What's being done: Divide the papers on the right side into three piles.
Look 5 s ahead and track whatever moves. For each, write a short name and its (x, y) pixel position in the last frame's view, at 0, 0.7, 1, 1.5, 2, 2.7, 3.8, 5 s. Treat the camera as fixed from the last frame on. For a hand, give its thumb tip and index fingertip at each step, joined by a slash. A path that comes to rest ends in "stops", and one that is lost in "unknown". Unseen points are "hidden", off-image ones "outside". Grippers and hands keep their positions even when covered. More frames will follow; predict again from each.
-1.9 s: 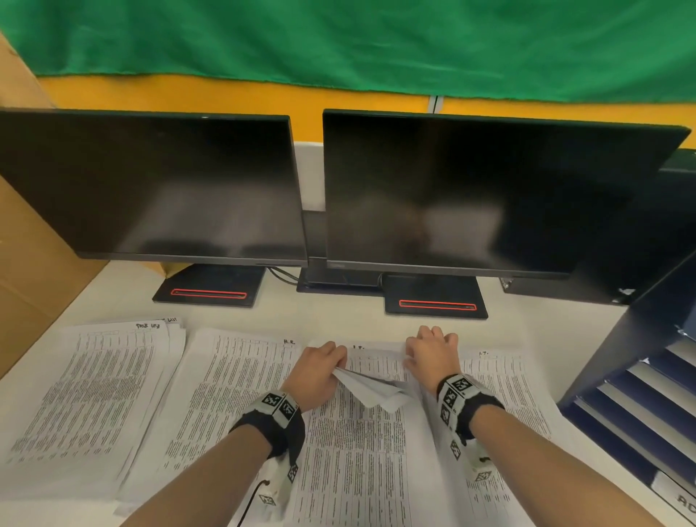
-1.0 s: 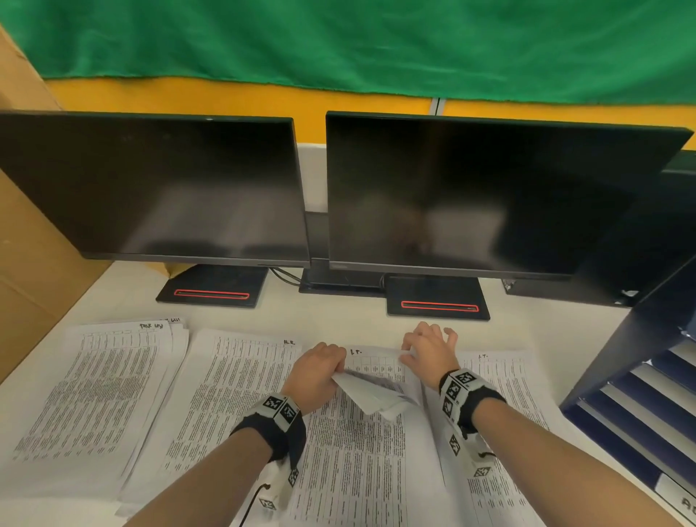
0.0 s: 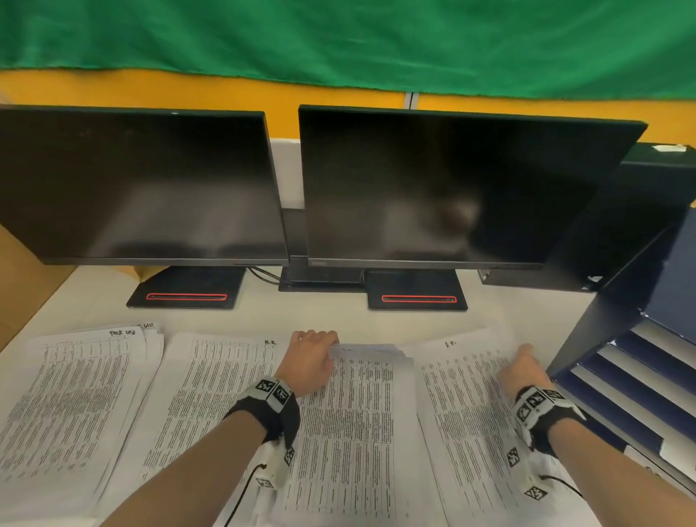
stack of printed papers marked I.T.: (348, 435) (358, 434) (356, 432) (357, 435) (356, 438) (349, 449) (365, 433) (365, 433)
left hand: (326, 354)/(336, 349) (339, 352)/(339, 341) (334, 354)/(337, 349) (326, 363)/(335, 363) (328, 376)/(327, 377) (319, 398)/(317, 398) (326, 366)/(332, 368) (326, 364)/(330, 364)
right hand: (509, 371)/(517, 360) (390, 358)/(402, 351) (435, 362)/(435, 347) (471, 377)/(464, 355) (458, 362)/(449, 347) (459, 368)/(457, 367) (474, 379)/(460, 335) (472, 371)/(461, 370)

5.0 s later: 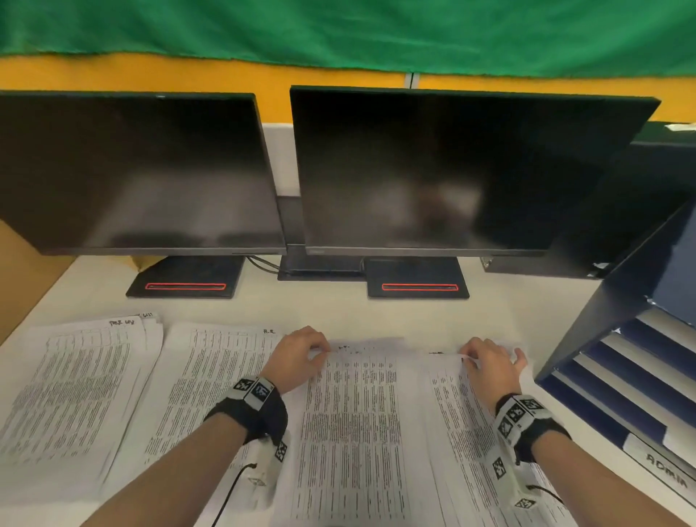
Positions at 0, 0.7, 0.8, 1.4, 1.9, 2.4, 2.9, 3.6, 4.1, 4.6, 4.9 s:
left hand: (324, 353)/(329, 353) (316, 339)/(324, 343) (315, 336)/(325, 340) (334, 359)/(322, 348) (317, 335)/(323, 332) (307, 333)/(314, 335) (309, 331)/(313, 335) (326, 340)/(328, 336) (317, 332)/(324, 329) (315, 334)/(320, 335) (313, 336)/(317, 335)
right hand: (472, 360)/(461, 358) (482, 350)/(471, 356) (474, 331)/(462, 340) (390, 334)/(379, 320) (473, 349)/(474, 355) (502, 340)/(492, 343) (407, 336)/(388, 336) (467, 358)/(460, 348) (476, 358)/(466, 361) (474, 307)/(463, 312) (382, 339)/(369, 343)

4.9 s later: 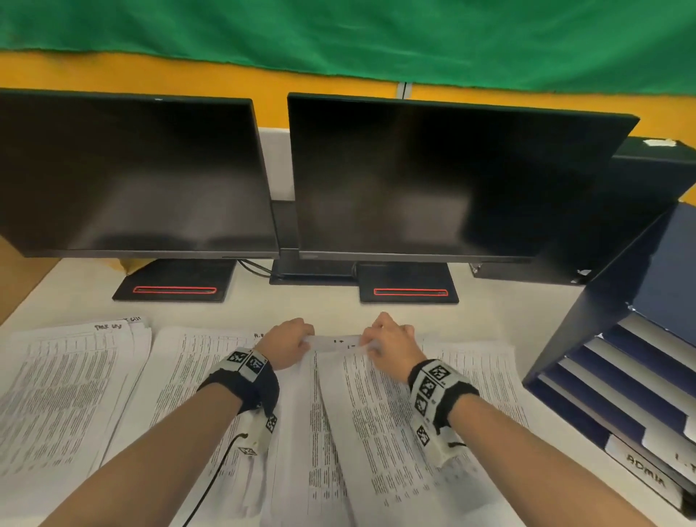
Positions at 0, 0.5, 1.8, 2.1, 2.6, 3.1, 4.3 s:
stack of printed papers marked I.T.: (348, 435) (344, 441) (350, 448) (348, 447) (350, 444) (352, 452) (347, 453)
left hand: (306, 341)/(309, 340) (316, 361)/(318, 363) (319, 372)/(323, 372) (321, 345)/(319, 348) (296, 355)/(294, 350) (305, 346)/(304, 347) (309, 368)/(311, 370)
right hand: (375, 343)/(361, 348) (368, 385)/(363, 386) (375, 378)/(369, 365) (378, 386)/(366, 374) (377, 385)/(365, 376) (384, 393)/(370, 382) (383, 400)/(370, 387)

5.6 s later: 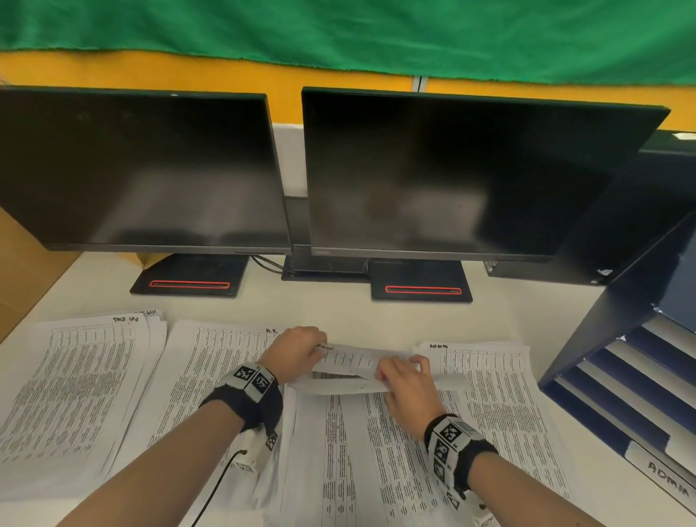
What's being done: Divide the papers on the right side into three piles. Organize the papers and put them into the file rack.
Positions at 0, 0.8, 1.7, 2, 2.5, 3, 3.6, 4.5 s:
stack of printed papers marked I.T.: (359, 448) (375, 449) (392, 463) (386, 460) (387, 466) (397, 467) (409, 427) (364, 307)
few printed sheets marked Admin: (357, 361) (393, 275) (412, 279) (402, 265) (479, 267) (475, 333) stops
left hand: (322, 346)/(319, 352) (336, 217)/(337, 216) (390, 217)/(406, 204) (393, 219)/(398, 206) (398, 208)/(403, 200) (421, 294)/(424, 282) (366, 270)/(369, 303) (321, 271)/(292, 244)
right hand: (396, 393)/(379, 382) (411, 404)/(388, 380) (445, 426)/(419, 399) (434, 429)/(409, 402) (437, 428)/(415, 403) (447, 433)/(426, 407) (429, 348)/(411, 340) (437, 254)/(493, 211)

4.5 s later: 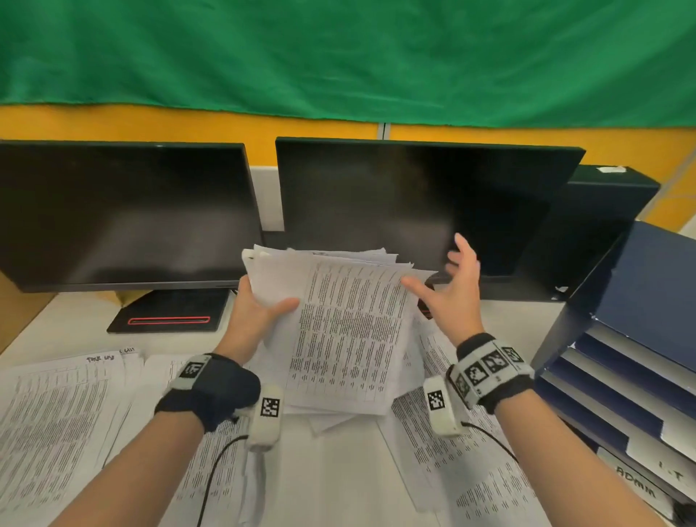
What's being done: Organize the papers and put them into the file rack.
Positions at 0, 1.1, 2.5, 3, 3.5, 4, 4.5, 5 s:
stack of printed papers marked I.T.: (339, 331) (329, 314) (504, 437) (610, 495) (635, 458) hidden hidden hidden
stack of printed papers marked Admin: (457, 456) (457, 456) (457, 456) (457, 456) (457, 456) (502, 421) (451, 403) (443, 395)
few printed sheets marked Admin: (435, 348) (435, 348) (435, 348) (435, 348) (435, 348) (495, 394) hidden hidden
left hand: (297, 299)/(270, 276) (285, 282)/(260, 254) (450, 383)/(466, 370) (555, 484)/(560, 471) (570, 434)/(571, 428) (406, 368)/(394, 381) (376, 386)/(355, 388) (381, 407)/(366, 396)
right hand: (402, 278)/(449, 238) (361, 301)/(361, 282) (554, 460)/(551, 442) outside (629, 491)/(616, 485) (582, 443)/(561, 430) (473, 419)/(471, 418) (448, 387)/(459, 394)

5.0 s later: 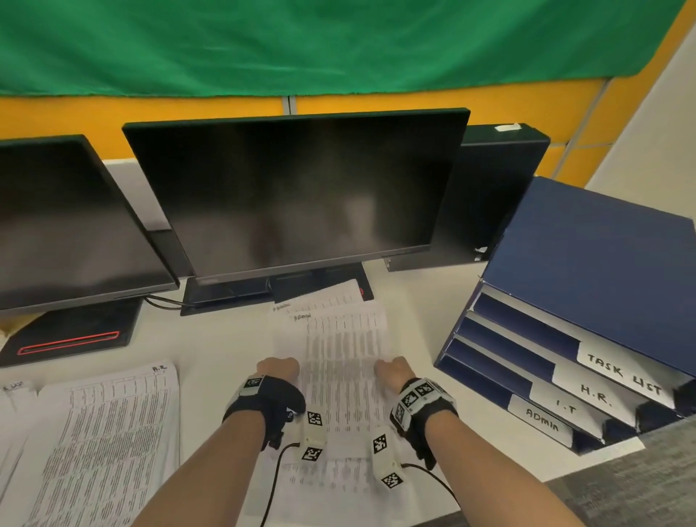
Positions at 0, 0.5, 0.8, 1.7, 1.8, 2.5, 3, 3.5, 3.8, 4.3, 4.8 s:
stack of printed papers marked Admin: (339, 380) (338, 355) (328, 254) (302, 305) (304, 301) (422, 442) (509, 454) (502, 413) (512, 402) hidden hidden
stack of printed papers marked H.R.: (103, 446) (103, 446) (103, 446) (103, 446) (103, 446) (103, 446) (103, 446) (103, 446) (103, 446) (103, 446) (157, 432)
left hand: (307, 395)/(294, 385) (289, 339)/(287, 330) (277, 294)/(271, 278) (262, 296)/(249, 281) (265, 297)/(253, 283) (374, 397)/(378, 388) (464, 456)/(469, 444) (459, 401)/(462, 392) (445, 373)/(437, 372) (230, 369)/(222, 356) (212, 408)/(194, 403)
right hand: (374, 363)/(389, 366) (371, 369)/(369, 352) (357, 299)/(366, 272) (345, 290)/(355, 267) (350, 299)/(356, 282) (476, 449)/(469, 451) (571, 464)/(565, 469) (537, 457)/(518, 458) (499, 411)/(494, 410) (361, 380)/(355, 380) (275, 388)/(274, 391)

